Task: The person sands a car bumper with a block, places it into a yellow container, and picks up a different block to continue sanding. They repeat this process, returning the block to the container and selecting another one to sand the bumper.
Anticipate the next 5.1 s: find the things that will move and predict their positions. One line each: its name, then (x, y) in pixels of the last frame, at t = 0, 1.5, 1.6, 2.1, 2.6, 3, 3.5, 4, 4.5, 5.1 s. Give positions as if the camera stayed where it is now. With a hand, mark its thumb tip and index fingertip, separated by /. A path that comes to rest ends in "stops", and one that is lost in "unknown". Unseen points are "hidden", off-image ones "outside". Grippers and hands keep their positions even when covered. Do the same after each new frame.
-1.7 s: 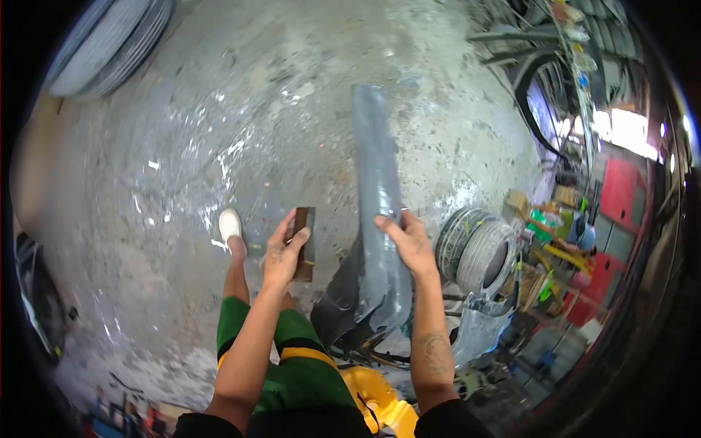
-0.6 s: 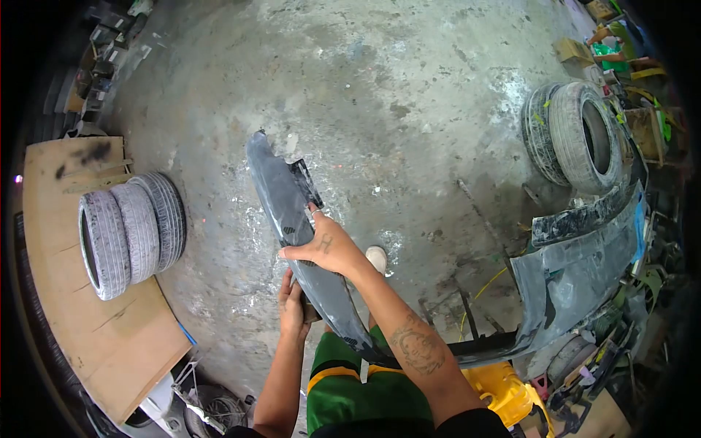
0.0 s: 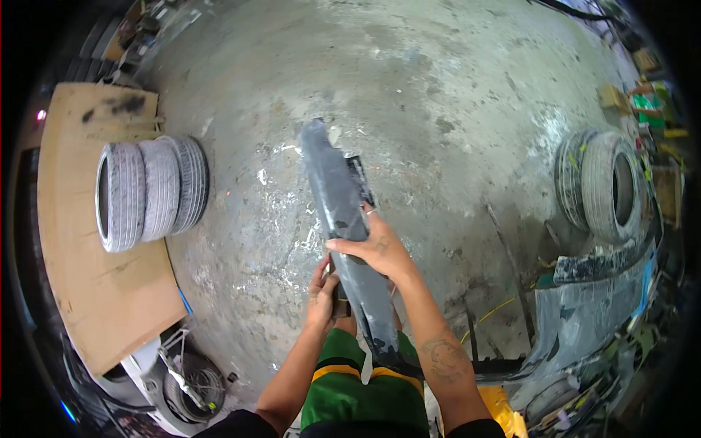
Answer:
long brown sanding block: (340, 296) (272, 284) (281, 293) (285, 343) (257, 383) (260, 380) (292, 394) (404, 430) (480, 436) (496, 393)
dark gray sandpaper sheet: (343, 299) (263, 302) (273, 316) (294, 372) (266, 400) (269, 396) (303, 420) outside outside outside
left hand: (335, 272)/(328, 256) (257, 290)/(249, 262) (266, 305)/(256, 273) (294, 368)/(282, 341) (264, 398)/(247, 378) (266, 393)/(250, 374) (305, 418)/(295, 402) outside outside outside/(476, 437)
right hand: (331, 245)/(365, 206) (478, 388)/(486, 378) (481, 409)/(483, 402) (484, 422)/(478, 422) (473, 396)/(468, 393) (502, 413)/(493, 400) (423, 408)/(421, 390) outside outside outside

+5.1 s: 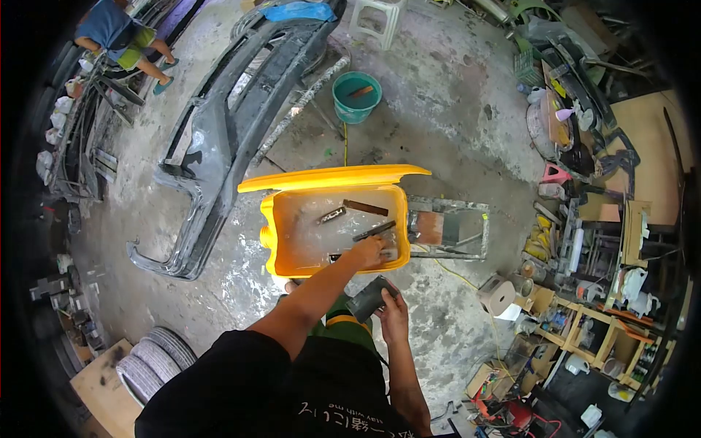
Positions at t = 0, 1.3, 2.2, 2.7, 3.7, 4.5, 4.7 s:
dark gray sandpaper sheet: (370, 299) (341, 239) (184, 303) (187, 323) (186, 333) (182, 322) (183, 322)
small white sanding block: (388, 253) (205, 318) (169, 318) (164, 329) (167, 337) (180, 352) (180, 355)
left hand: (388, 251)/(393, 242) (206, 309)/(212, 310) (184, 308)/(178, 295) (168, 320)/(172, 306) (173, 328)/(174, 312) (173, 336)/(182, 322) (182, 339)/(191, 326)
right hand: (385, 288)/(384, 278) (339, 219)/(347, 217) (182, 288)/(190, 286) (186, 317)/(192, 308) (191, 332)/(183, 314) (185, 319)/(191, 308) (187, 320)/(192, 307)

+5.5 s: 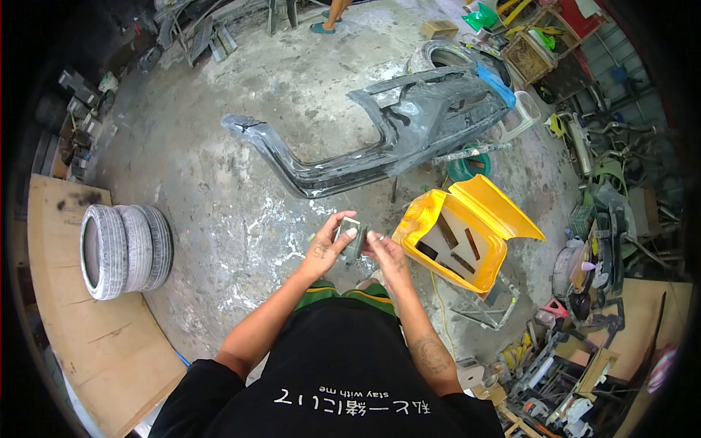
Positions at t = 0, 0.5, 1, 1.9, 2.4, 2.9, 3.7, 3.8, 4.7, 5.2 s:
dark gray sandpaper sheet: (354, 240) (360, 237) (351, 244) (349, 250) (349, 259) (344, 249) (309, 265) (307, 265) (279, 258) (280, 251)
small white sanding block: (346, 232) (326, 228) (339, 229) (344, 237) (344, 251) (341, 238) (304, 253) (303, 254) (279, 248) hidden
left hand: (354, 229)/(356, 214) (321, 213)/(327, 205) (345, 230)/(348, 216) (345, 231)/(355, 223) (345, 243)/(358, 232) (351, 237)/(347, 226) (315, 249)/(304, 247) (314, 249)/(301, 247) (290, 244)/(279, 242) (296, 238)/(270, 231)
right hand: (366, 237)/(365, 232) (370, 238)/(372, 231) (362, 240)/(362, 233) (365, 242)/(361, 241) (350, 254)/(365, 228) (407, 239)/(412, 237) (424, 244)/(425, 248) (422, 244)/(424, 247) (488, 288)/(487, 287) (474, 283)/(474, 286)

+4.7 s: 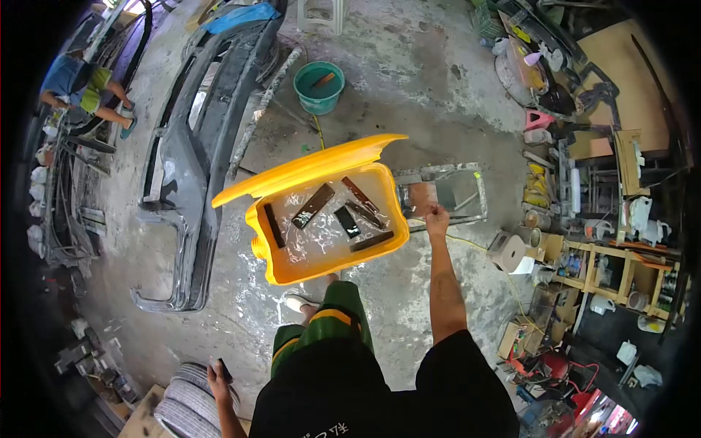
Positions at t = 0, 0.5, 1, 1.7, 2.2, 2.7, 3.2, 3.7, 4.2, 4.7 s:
dark gray sandpaper sheet: (225, 371) (216, 372) (221, 370) (224, 368) (230, 380) (262, 407) (268, 408) (268, 409) (268, 412) (275, 413)
small white sanding block: (217, 366) hidden hidden hidden hidden (257, 410) (263, 410) (263, 411) (263, 414) (270, 416)
small white chalk-like piece: hidden hidden hidden hidden (270, 245) (234, 216) (231, 222) (229, 229) (226, 251) (223, 252)
left hand: (217, 360)/(216, 358) (211, 359)/(202, 362) (215, 360)/(215, 367) (220, 362)/(223, 367) (219, 375)/(219, 374) (250, 404)/(260, 406) (254, 405)/(264, 406) (254, 405)/(262, 408) (255, 409)/(261, 412) (263, 411)/(272, 414)
right hand: (426, 203)/(426, 202) (413, 204)/(417, 205) (421, 207)/(427, 206) (420, 251)/(424, 249) (240, 282)/(238, 274) (207, 239)/(209, 235) (205, 237)/(207, 233) (203, 242)/(206, 238) (203, 264)/(205, 261) (200, 265)/(203, 261)

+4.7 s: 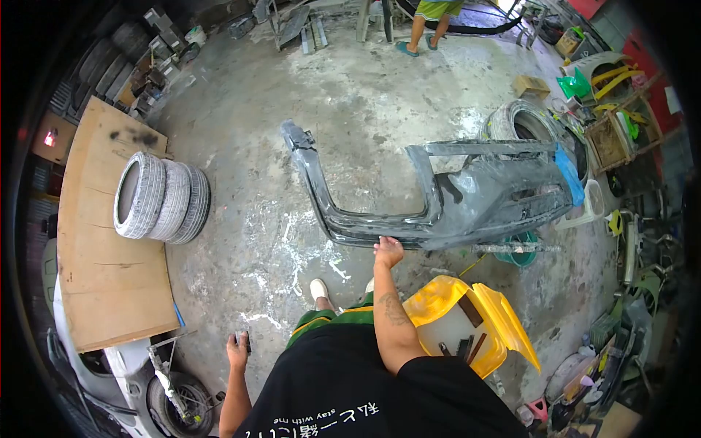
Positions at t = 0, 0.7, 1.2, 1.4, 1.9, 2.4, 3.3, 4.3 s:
dark gray sandpaper sheet: (246, 343) (240, 350) (244, 345) (244, 344) (249, 338) (250, 341) (253, 325) (337, 281)
small white sanding block: (240, 337) (234, 345) (237, 341) (237, 339) (243, 334) (243, 337) (247, 320) (333, 272)
small white chalk-like piece: (383, 238) (368, 238) (386, 239) (385, 244) (459, 217) stops
left hand: (243, 331)/(241, 337) (237, 338)/(236, 344) (241, 334)/(239, 339) (242, 332)/(239, 335) (248, 327)/(244, 331) (248, 329)/(243, 333) (253, 312)/(245, 315) (339, 269)/(338, 270)
right hand: (381, 233)/(385, 234) (366, 232)/(369, 234) (384, 234)/(387, 235) (382, 241)/(386, 241) (456, 213)/(460, 215) (457, 217)/(461, 220) (435, 309)/(432, 312) (366, 270)/(358, 276)

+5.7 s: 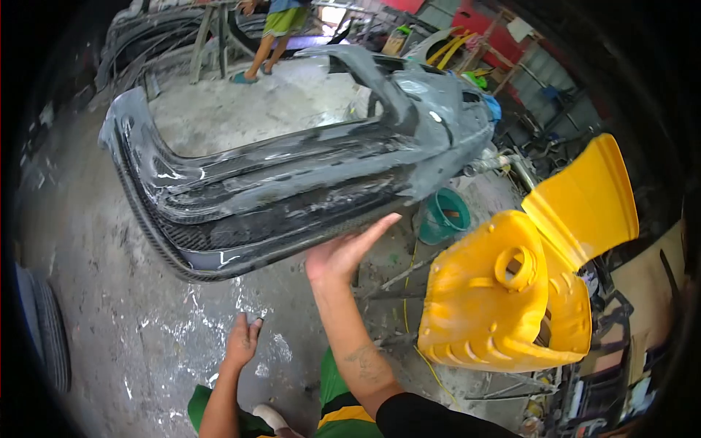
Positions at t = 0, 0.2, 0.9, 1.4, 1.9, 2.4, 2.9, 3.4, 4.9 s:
left hand: (258, 319)/(248, 316) (254, 312)/(243, 310) (286, 307)/(272, 285) (337, 234)/(353, 213) (385, 218)/(399, 199) (399, 217)/(409, 209) (369, 248)/(382, 236) (297, 261)/(306, 247) (411, 202)/(422, 191)
right hand: (403, 220)/(368, 184) (397, 222)/(359, 182) (391, 222)/(355, 190) (393, 220)/(353, 185) (377, 221)/(343, 193) (381, 227)/(353, 202) (382, 228)/(355, 207) (357, 236)/(352, 214) (351, 234)/(345, 214)

